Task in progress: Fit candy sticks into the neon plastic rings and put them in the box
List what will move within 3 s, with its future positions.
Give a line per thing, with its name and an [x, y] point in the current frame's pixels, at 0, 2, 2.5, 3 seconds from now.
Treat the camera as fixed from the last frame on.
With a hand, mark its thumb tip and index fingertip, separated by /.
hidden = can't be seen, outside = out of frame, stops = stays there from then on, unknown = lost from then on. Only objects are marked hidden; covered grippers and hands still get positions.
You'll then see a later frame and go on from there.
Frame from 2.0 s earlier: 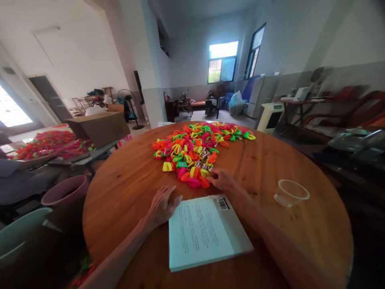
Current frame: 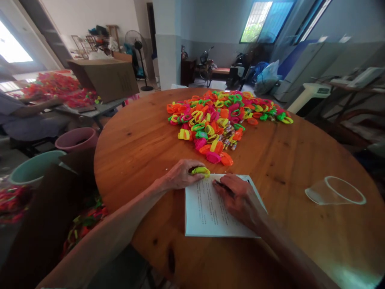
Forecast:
pink plastic ring: [213, 157] [213, 157] [213, 157] [204, 169]
candy stick: hidden hidden [240, 159] [226, 171]
right hand: [217, 184]/[219, 190] [239, 154]/[233, 152] [243, 161]/[242, 166] [230, 173]/[229, 180]

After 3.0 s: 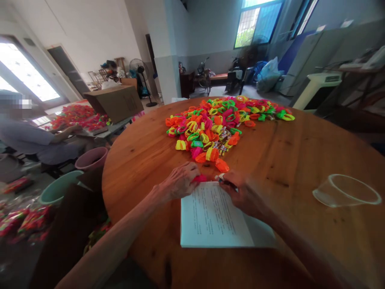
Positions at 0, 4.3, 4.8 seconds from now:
pink plastic ring: [200, 178] [217, 191] [65, 211]
candy stick: [219, 178] [238, 210] [85, 204]
left hand: [199, 181]/[199, 179] [220, 188]/[213, 193] [72, 205]/[74, 212]

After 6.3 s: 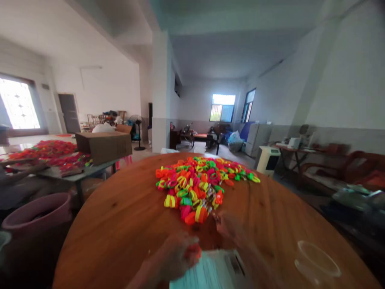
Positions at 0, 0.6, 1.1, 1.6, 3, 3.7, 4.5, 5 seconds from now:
candy stick: [214, 215] [206, 260] [204, 254] [204, 257] hidden hidden hidden hidden
orange plastic ring: [203, 215] [203, 215] [203, 215] [203, 215] [210, 224] [203, 233] [203, 233] [203, 239]
candy stick: hidden hidden hidden hidden hidden hidden [212, 216] [220, 250]
yellow plastic ring: [198, 214] [198, 214] [198, 214] [198, 214] [200, 231] [176, 226] [173, 223] [173, 223]
left hand: [192, 259]/[195, 255] [197, 256]/[195, 255] [198, 256]/[196, 254] [198, 255]/[196, 253] [160, 249]/[161, 231] [179, 231]/[180, 226] [200, 229]/[201, 235] [198, 239]/[208, 233]
right hand: [210, 204]/[213, 199] [209, 263]/[211, 272] [206, 260]/[210, 270] [208, 268]/[208, 274] [210, 230]/[209, 221] unknown

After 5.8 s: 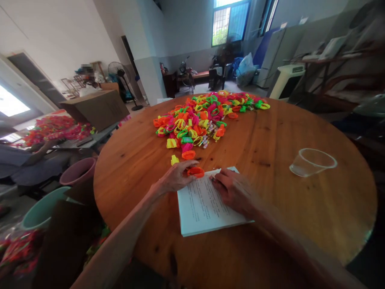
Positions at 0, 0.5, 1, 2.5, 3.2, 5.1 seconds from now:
candy stick: [212, 177] [212, 179] [212, 178] [202, 176] [203, 175] hidden
left hand: [195, 177]/[199, 164] [199, 169]/[193, 177] [198, 169]/[204, 165] [194, 176]/[196, 175] [193, 175]/[195, 175] [167, 166]/[173, 154]
right hand: [214, 180]/[216, 185] [213, 182]/[215, 186] [214, 182]/[214, 185] [205, 180]/[205, 184] [208, 182]/[206, 185] [209, 156]/[209, 160]

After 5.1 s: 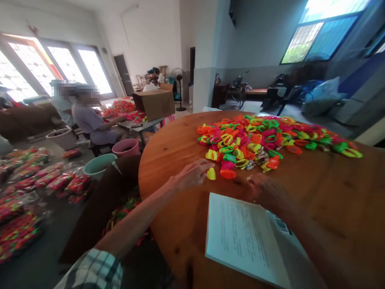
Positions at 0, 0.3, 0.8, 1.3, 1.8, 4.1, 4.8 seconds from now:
yellow plastic ring: [211, 173] [212, 175] [213, 178] [226, 191] [229, 195] hidden hidden
candy stick: [250, 180] [245, 205] [243, 205] [244, 199] [242, 199] hidden hidden
orange plastic ring: [273, 163] [273, 163] [273, 163] [273, 163] [273, 163] hidden [228, 175]
candy stick: hidden hidden hidden hidden hidden [268, 185] [257, 195]
left hand: [205, 173]/[215, 164] [208, 169]/[216, 171] [212, 179]/[210, 181] [227, 198]/[232, 186] [228, 198]/[230, 197] unknown
right hand: [252, 183]/[251, 186] [247, 210]/[246, 212] [248, 208]/[244, 210] [246, 205]/[243, 207] [242, 205]/[239, 203] [273, 190]/[272, 193] [261, 197]/[262, 208]

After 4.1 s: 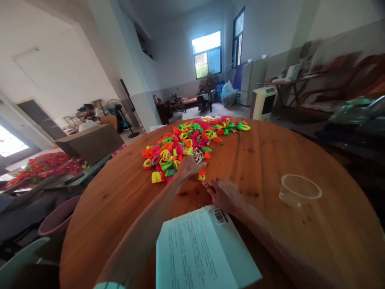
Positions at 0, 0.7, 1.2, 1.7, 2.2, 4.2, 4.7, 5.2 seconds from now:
orange plastic ring: hidden [178, 192] [180, 211] [184, 211] [187, 212] [132, 203] hidden hidden
candy stick: [206, 185] [196, 204] [189, 219] [186, 222] [187, 219] [138, 198] hidden hidden
yellow plastic ring: [202, 177] [202, 177] [202, 177] [202, 177] [202, 177] [201, 185] [175, 203] [175, 202]
right hand: [211, 189]/[212, 191] [198, 206]/[205, 214] [190, 221]/[196, 227] [188, 227]/[192, 230] [188, 228]/[189, 230] [200, 190]/[205, 195] [197, 178]/[197, 183] [193, 178]/[195, 176]

